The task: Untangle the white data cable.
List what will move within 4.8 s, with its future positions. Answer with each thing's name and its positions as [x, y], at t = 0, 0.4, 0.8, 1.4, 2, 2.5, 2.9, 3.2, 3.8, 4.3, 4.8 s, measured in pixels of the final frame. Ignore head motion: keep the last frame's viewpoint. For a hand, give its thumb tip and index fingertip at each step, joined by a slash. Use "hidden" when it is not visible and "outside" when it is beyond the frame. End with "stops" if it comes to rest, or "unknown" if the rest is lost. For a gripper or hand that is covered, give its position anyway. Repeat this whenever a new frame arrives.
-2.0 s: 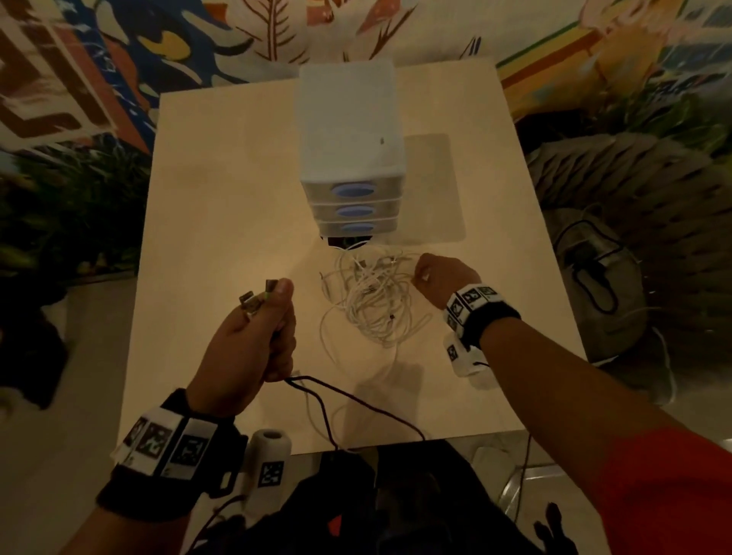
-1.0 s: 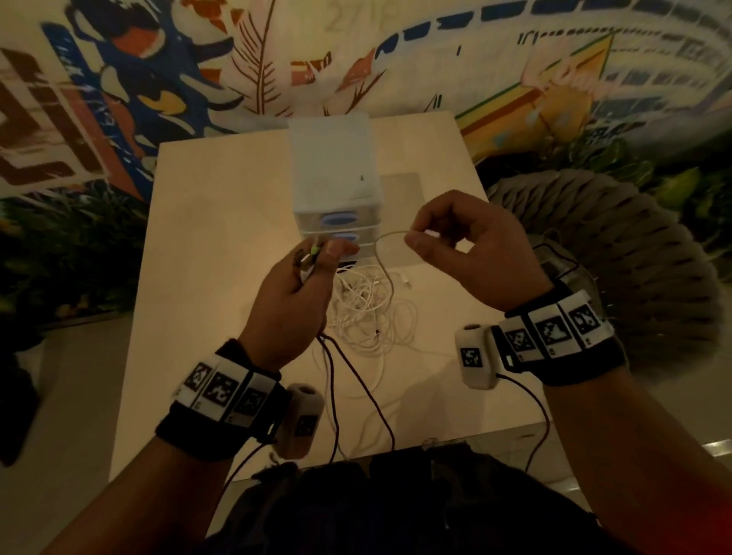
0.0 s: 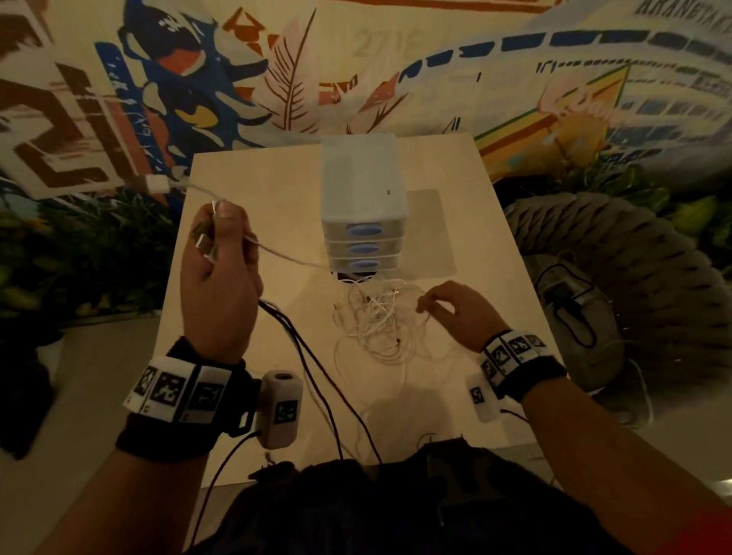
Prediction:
bundle of black and white USB cables: [268, 307] [313, 332] [321, 345] [282, 316] [288, 337] [332, 343] [308, 307] [291, 310] [286, 322] [336, 373] [308, 365]
tangle of white cables: [375, 318] [394, 329] [394, 344] [392, 332] [386, 303] [376, 331] [371, 324] [369, 352] stops
white USB data cable: [292, 260] [367, 272] [358, 287] [323, 253] [345, 281] [355, 299] [326, 267] [324, 265] [332, 299] [385, 355] [411, 311]
left hand: [224, 204]/[248, 234] [340, 242]/[327, 257] [356, 256]/[364, 274] [254, 192]/[267, 244] [331, 247]/[295, 271] [352, 277]/[346, 283] [304, 236]/[287, 246] [285, 241]/[268, 252] [287, 259]/[263, 268] [371, 302]/[345, 308] [360, 302]/[322, 295]
right hand: [425, 301]/[420, 309] [392, 246]/[389, 261] [366, 281]/[368, 288] [392, 309]/[396, 311] [376, 252]/[374, 253] [364, 305]/[366, 308] [385, 316]/[388, 324] [402, 285]/[399, 292] [505, 480]/[509, 482] [406, 336]/[397, 306] [430, 309]/[435, 344]

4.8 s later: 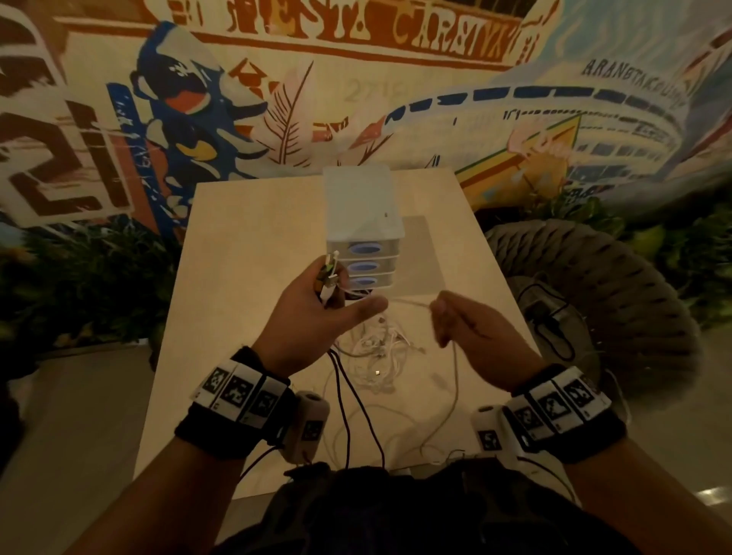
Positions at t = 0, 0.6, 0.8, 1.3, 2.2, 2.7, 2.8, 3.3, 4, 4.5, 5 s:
bundle of black and white USB cables: [333, 354] [334, 330] [348, 339] [360, 364] [365, 349] [364, 356] [371, 359] [341, 312] [349, 317] [344, 338] [351, 355]
white USB data cable: [421, 304] [393, 352] [374, 355] [392, 368] [408, 370] [404, 392] [417, 384] hidden hidden hidden hidden
left hand: [377, 298]/[345, 293] [336, 247]/[351, 252] [368, 257]/[382, 259] [404, 296]/[405, 291] [392, 282]/[407, 303] [389, 281]/[392, 310] [387, 292]/[394, 311] [347, 240]/[337, 245] [361, 279]/[381, 299] [317, 250]/[341, 257] [296, 237]/[296, 291]
right hand: [437, 303]/[441, 335] [490, 466]/[497, 479] [485, 437]/[476, 442] [412, 281]/[407, 268] [389, 277]/[386, 267] [371, 272]/[357, 219] [350, 287]/[330, 244] [343, 323]/[352, 353] [359, 323]/[358, 346] [368, 362]/[385, 390] [430, 462]/[450, 479]

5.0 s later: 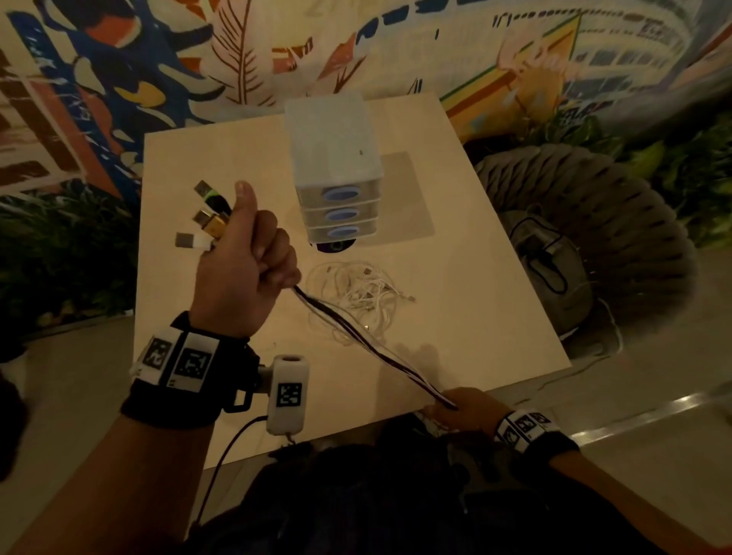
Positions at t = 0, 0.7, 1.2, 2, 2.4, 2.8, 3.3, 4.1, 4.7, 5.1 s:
bundle of black and white USB cables: [332, 315] [362, 338] [341, 331] [297, 348] [302, 351] [316, 347] [322, 356] [326, 345] stops
tangle of white cables: [360, 296] [360, 296] [360, 296] [360, 296] [356, 250] [372, 254] [371, 255] [371, 244] [367, 255] [370, 257]
white USB data cable: hidden hidden hidden hidden hidden hidden [381, 285] [411, 248] [414, 256] [399, 265]
left hand: [244, 186]/[253, 252] [365, 285]/[379, 300] [348, 276]/[355, 276] [311, 273]/[325, 297] [321, 286]/[335, 296] [337, 286]/[350, 293] [347, 297]/[359, 303] [344, 279]/[353, 271] [377, 278]/[368, 291] [370, 280]/[370, 287]
right hand: [425, 408]/[445, 423] [318, 256]/[287, 213] [310, 244]/[290, 249] [360, 326]/[363, 326] [397, 291]/[391, 289] [390, 271]/[389, 275] [380, 273]/[389, 275] [407, 222]/[403, 230] [414, 229]/[408, 237] [404, 257]/[401, 254]

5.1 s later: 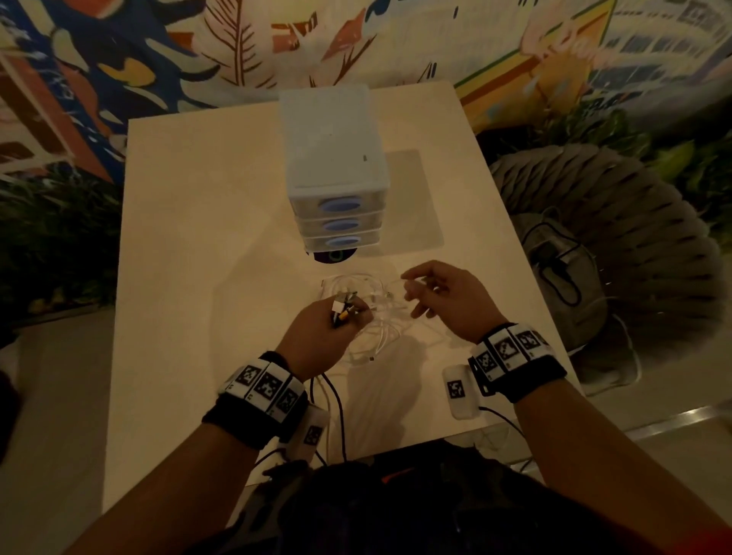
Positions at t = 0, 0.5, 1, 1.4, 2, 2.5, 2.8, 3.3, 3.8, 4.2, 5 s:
bundle of black and white USB cables: [319, 379] [316, 377] [320, 383] [305, 393] [305, 403] [285, 378] [291, 381] [280, 371] [310, 392] [295, 373] [312, 367]
tangle of white cables: [368, 311] [363, 324] [362, 331] [359, 335] [361, 329] [349, 332] [358, 333] [357, 328] [365, 340] [340, 385] [340, 385]
white USB data cable: [403, 292] [379, 293] [399, 286] [461, 250] [367, 311] [348, 265] [357, 292] [438, 270] [401, 255] [379, 279] [344, 295]
left hand: [370, 311]/[369, 318] [348, 300]/[356, 312] [377, 314]/[349, 337] [351, 312]/[342, 341] [343, 326]/[340, 362] [301, 286]/[309, 310] [313, 287]/[321, 297] [304, 281]/[312, 301] [357, 330]/[350, 290] [309, 272]/[332, 276] [338, 248]/[368, 289]
right hand: [409, 283]/[405, 278] [391, 274]/[377, 287] [413, 266]/[414, 272] [541, 219]/[549, 211] [355, 322]/[361, 292] [392, 255]/[390, 287] [398, 291]/[395, 285] [568, 240]/[564, 245] [434, 226]/[420, 237] [413, 268]/[400, 277] [334, 312]/[318, 281]

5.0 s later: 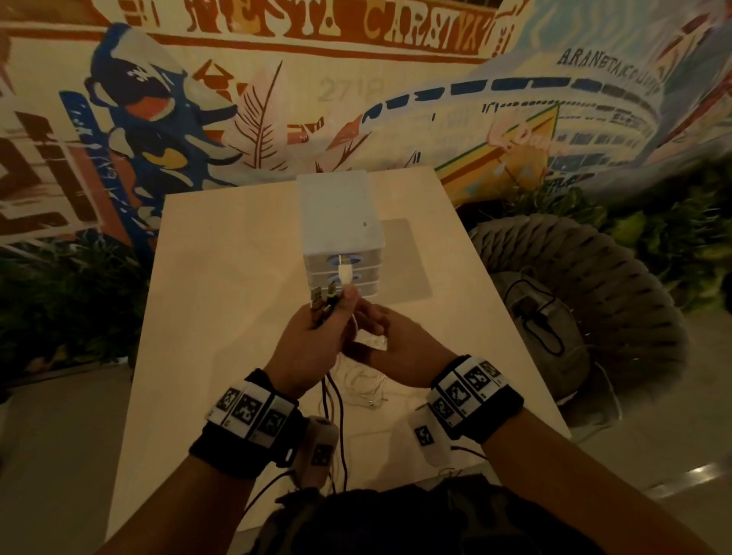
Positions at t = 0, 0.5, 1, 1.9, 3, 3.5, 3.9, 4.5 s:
bundle of black and white USB cables: [327, 379] [301, 355] [262, 345] [320, 368] [349, 374] [356, 352] [342, 349] [351, 363]
white USB data cable: [352, 323] [353, 308] [371, 318] [398, 425] hidden hidden hidden hidden
left hand: [349, 285]/[371, 317] [292, 265]/[307, 293] [229, 253]/[250, 279] [326, 275]/[341, 289] [337, 264]/[357, 283] [353, 281]/[382, 290] [306, 262]/[322, 249] [300, 251]/[325, 309]
right hand: [343, 338]/[331, 314] [398, 295]/[414, 320] [509, 337]/[517, 363] [460, 459]/[451, 454] [318, 336]/[307, 329] [339, 342]/[341, 365] [398, 404]/[419, 428] [441, 424]/[439, 447]

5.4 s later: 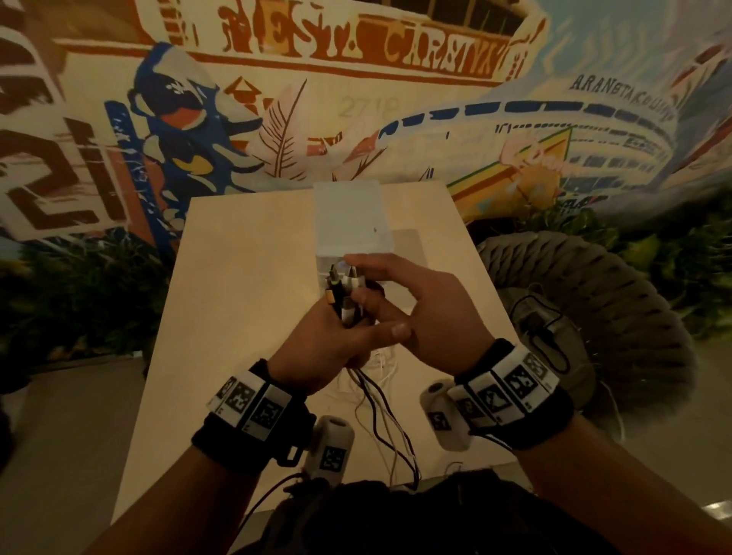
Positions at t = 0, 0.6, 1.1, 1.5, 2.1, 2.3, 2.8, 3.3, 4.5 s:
bundle of black and white USB cables: [359, 375] [360, 368] [363, 367] [360, 365] [355, 352] [356, 346] [337, 371] [345, 379] [355, 385]
tangle of white cables: [376, 370] [376, 370] [376, 370] [376, 370] [376, 370] [376, 370] [376, 370] [376, 370] [402, 297]
left hand: [403, 322]/[374, 325] [386, 315]/[380, 319] [394, 299]/[391, 312] [373, 303]/[368, 325] [363, 290]/[365, 307] [356, 269]/[365, 293] [300, 269]/[303, 303] [314, 298]/[321, 329] [362, 315]/[380, 313]
right hand: [364, 287]/[350, 253] [369, 293]/[362, 256] [374, 278]/[371, 270] [324, 292]/[309, 279] [319, 258]/[303, 255] [324, 274]/[329, 210] [391, 432]/[422, 441] [424, 406]/[424, 392] [422, 295]/[426, 288]

